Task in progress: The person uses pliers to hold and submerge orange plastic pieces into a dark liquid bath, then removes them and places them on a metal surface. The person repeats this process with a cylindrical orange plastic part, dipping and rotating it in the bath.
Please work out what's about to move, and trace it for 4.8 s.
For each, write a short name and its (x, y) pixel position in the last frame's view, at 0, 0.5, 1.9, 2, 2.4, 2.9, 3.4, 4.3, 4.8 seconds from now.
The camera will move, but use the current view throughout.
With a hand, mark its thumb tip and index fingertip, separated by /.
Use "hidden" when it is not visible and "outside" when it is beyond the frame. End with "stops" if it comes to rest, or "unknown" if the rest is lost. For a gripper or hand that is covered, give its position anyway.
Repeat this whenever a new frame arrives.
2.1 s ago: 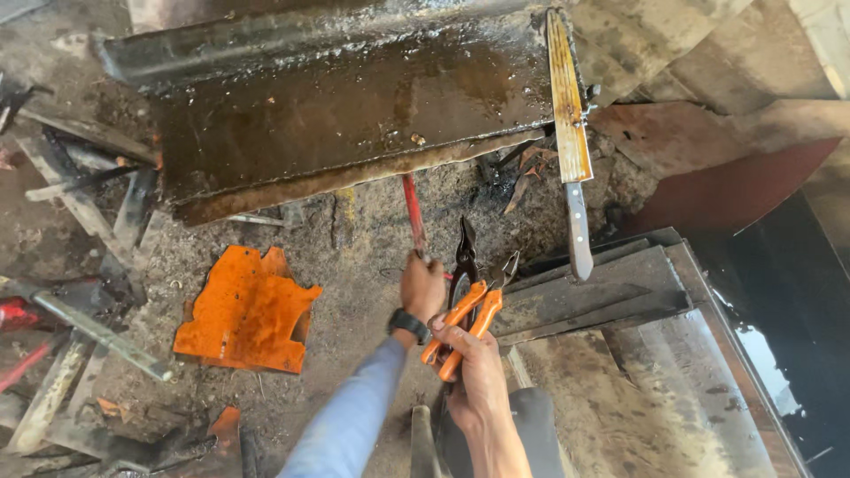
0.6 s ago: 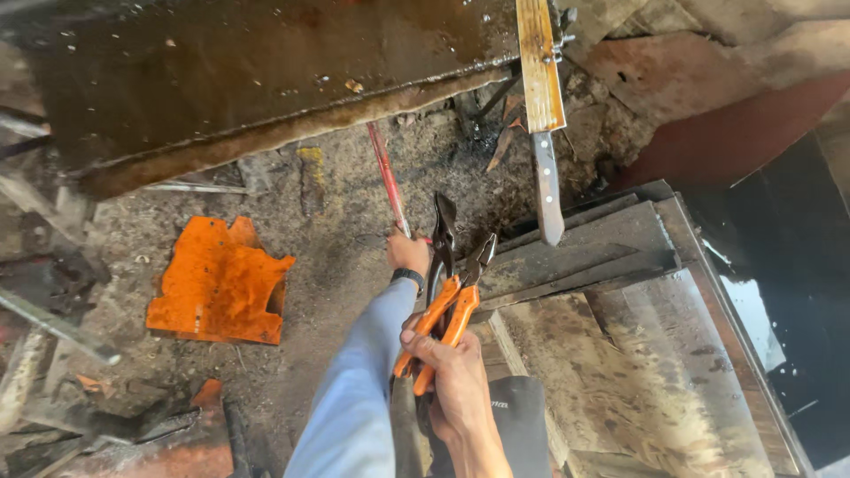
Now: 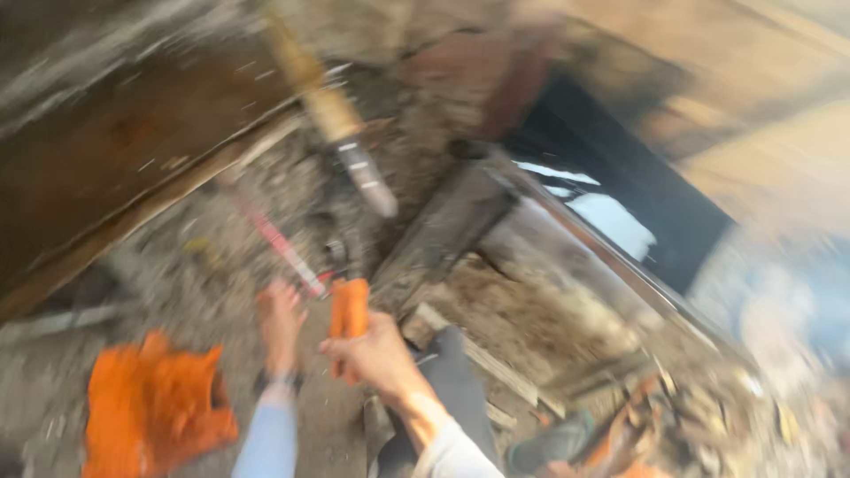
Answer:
orange-handled pliers: (349, 308) (602, 388) outside outside outside outside outside outside outside
dark metal flat-jaw tongs: (337, 259) (650, 368) outside outside outside outside outside outside outside
left hand: (276, 282)/(286, 277) (592, 406)/(593, 391) outside outside outside outside outside outside outside
right hand: (323, 345)/(332, 339) (607, 472)/(624, 429) outside outside outside outside outside outside outside

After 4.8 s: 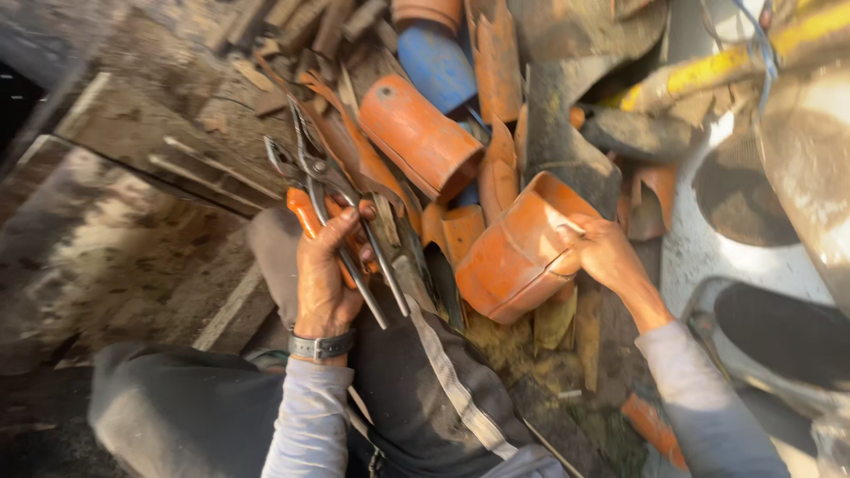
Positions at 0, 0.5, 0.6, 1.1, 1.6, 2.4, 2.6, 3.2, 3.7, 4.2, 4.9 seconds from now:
orange-handled pliers: (301, 203) outside outside outside outside (101, 323) (149, 378) (213, 421) (150, 392) (177, 405) (54, 367)
dark metal flat-jaw tongs: (320, 177) outside outside outside outside (106, 294) (149, 320) (160, 417) (100, 350) (148, 343) (135, 280)
slit orange plastic pipe coupling: (526, 250) (136, 117) outside outside outside stops
left hand: (349, 213)/(346, 202) outside/(9, 293) outside outside outside (112, 317)/(122, 318) (152, 376)/(160, 369) (178, 448)/(224, 395) (174, 395)/(174, 373) (203, 397)/(184, 382) (103, 364)/(89, 356)
right hand: (560, 230)/(564, 239) (307, 36)/(309, 23) (165, 23)/(168, 15) outside outside (185, 320)/(201, 317) (205, 328)/(229, 335) (211, 437)/(229, 421) (190, 381)/(186, 369) (216, 349)/(226, 347) (221, 303)/(227, 298)

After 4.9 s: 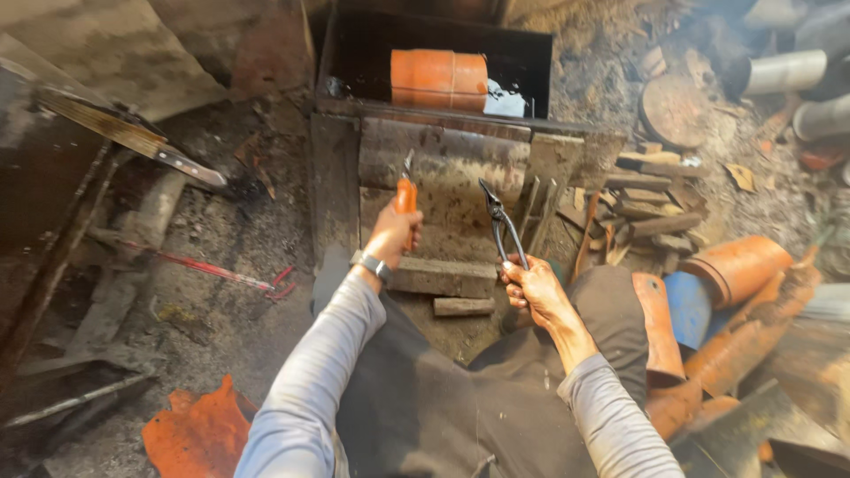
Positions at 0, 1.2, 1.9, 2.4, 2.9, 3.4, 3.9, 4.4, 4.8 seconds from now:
orange-handled pliers: (406, 195) (408, 150) (460, 132) (435, 127) (436, 133) (438, 135) (440, 129) (444, 128) (448, 136)
dark metal flat-jaw tongs: (498, 218) (516, 155) (464, 49) (470, 68) (464, 91) (501, 90) (501, 75) (509, 70) (511, 98)
slit orange plastic pipe coupling: (438, 80) (438, 80) (438, 80) (428, 84) (417, 84) (429, 85) stops
left hand: (420, 219)/(416, 208) (432, 164)/(430, 169) (483, 140)/(481, 143) (456, 123)/(455, 130) (457, 128)/(457, 135) (456, 129)/(458, 135) (459, 127)/(461, 134) (463, 127)/(464, 134) (471, 134)/(472, 140)
right hand: (508, 270)/(508, 270) (516, 213)/(506, 197) (474, 69)/(470, 63) (478, 89)/(481, 87) (487, 120)/(480, 104) (506, 116)/(502, 119) (505, 105)/(500, 119) (515, 103)/(505, 114) (514, 121)/(503, 132)

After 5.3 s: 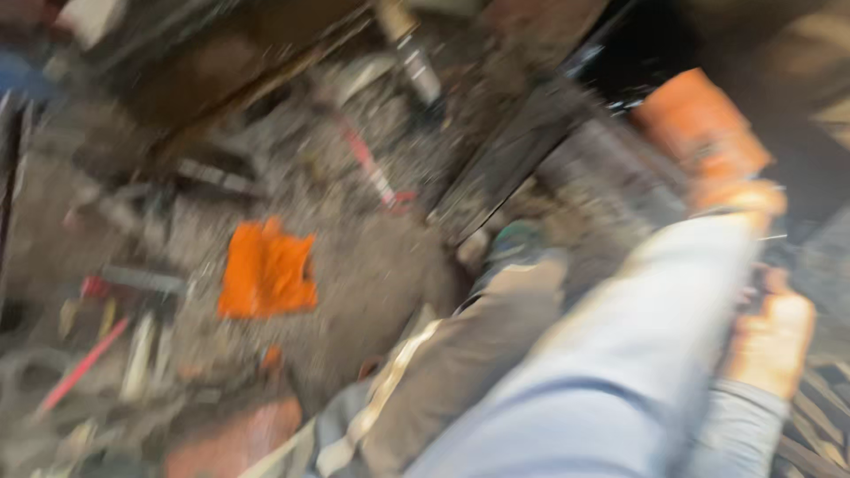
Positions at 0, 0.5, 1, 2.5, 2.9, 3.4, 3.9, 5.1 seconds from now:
orange-handled pliers: (717, 170) (783, 201) (692, 232) (675, 213) stops
dark metal flat-jaw tongs: (799, 229) (802, 238) (804, 247) (779, 227) (779, 232) stops
left hand: (645, 255)/(643, 259) (766, 255)/(768, 262) (723, 259)/(726, 265) (699, 228)/(691, 237) stops
right hand: (713, 278)/(694, 280) (777, 287)/(753, 287) (786, 266)/(764, 265) (765, 242)/(748, 238) stops

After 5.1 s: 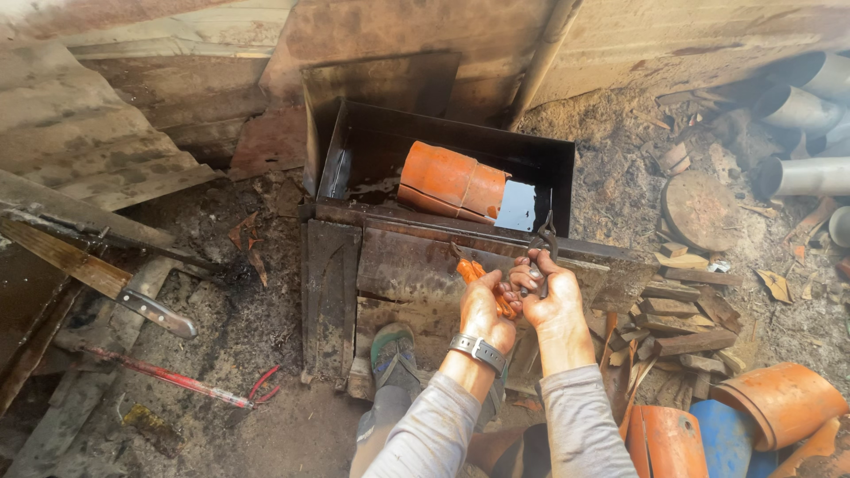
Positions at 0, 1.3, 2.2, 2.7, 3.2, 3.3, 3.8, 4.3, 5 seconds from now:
orange-handled pliers: (471, 271) hidden (472, 272) (477, 276) (479, 274) (478, 275) (487, 270) (488, 277) (485, 279)
dark metal flat-jaw tongs: (546, 236) (544, 236) (543, 237) (542, 230) (539, 217) (536, 218) (552, 198) (506, 210) (496, 211)
right hand: (545, 249)/(533, 253) (544, 247)/(532, 250) (543, 249)/(532, 253) (544, 248)/(532, 253) (542, 249)/(528, 255) (538, 249)/(526, 255) (533, 245)/(525, 254) (513, 261)/(504, 264) (507, 266)/(502, 265)

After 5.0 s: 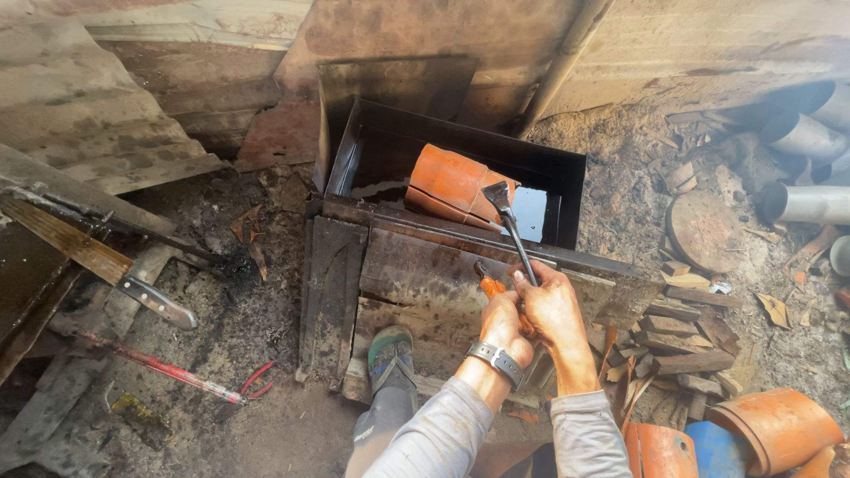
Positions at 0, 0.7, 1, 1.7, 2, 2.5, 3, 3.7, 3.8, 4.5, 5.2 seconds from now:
orange-handled pliers: (491, 287) (488, 287) (489, 286) (486, 284) (479, 274) (466, 264) (456, 259) stops
dark metal flat-jaw tongs: (507, 219) (500, 218) (501, 215) (497, 213) (520, 202) (534, 205) (503, 178) (536, 202) (545, 209) (531, 213) (530, 198)
slit orange plastic pipe coupling: (460, 187) (460, 187) (460, 187) (460, 187) (460, 187) (460, 187) (453, 185) (453, 188) (452, 188) (455, 181) (443, 181)
left hand: (521, 290)/(530, 290) (517, 291)/(526, 290) (516, 289)/(526, 289) (513, 285)/(523, 285) (501, 275)/(504, 284) (493, 263)/(490, 274) (482, 259)/(479, 269) (480, 260)/(478, 269) (481, 260)/(479, 268) (478, 256)/(477, 264) (485, 257)/(483, 267)
right hand: (516, 274)/(511, 273) (510, 275)/(504, 271) (512, 274)/(508, 271) (509, 270)/(504, 268) (525, 261)/(516, 260) (546, 238)/(548, 236) (507, 199)/(510, 197) (543, 237)/(536, 238) (556, 235)/(548, 239) (543, 215)/(536, 224) (541, 220)/(538, 229)

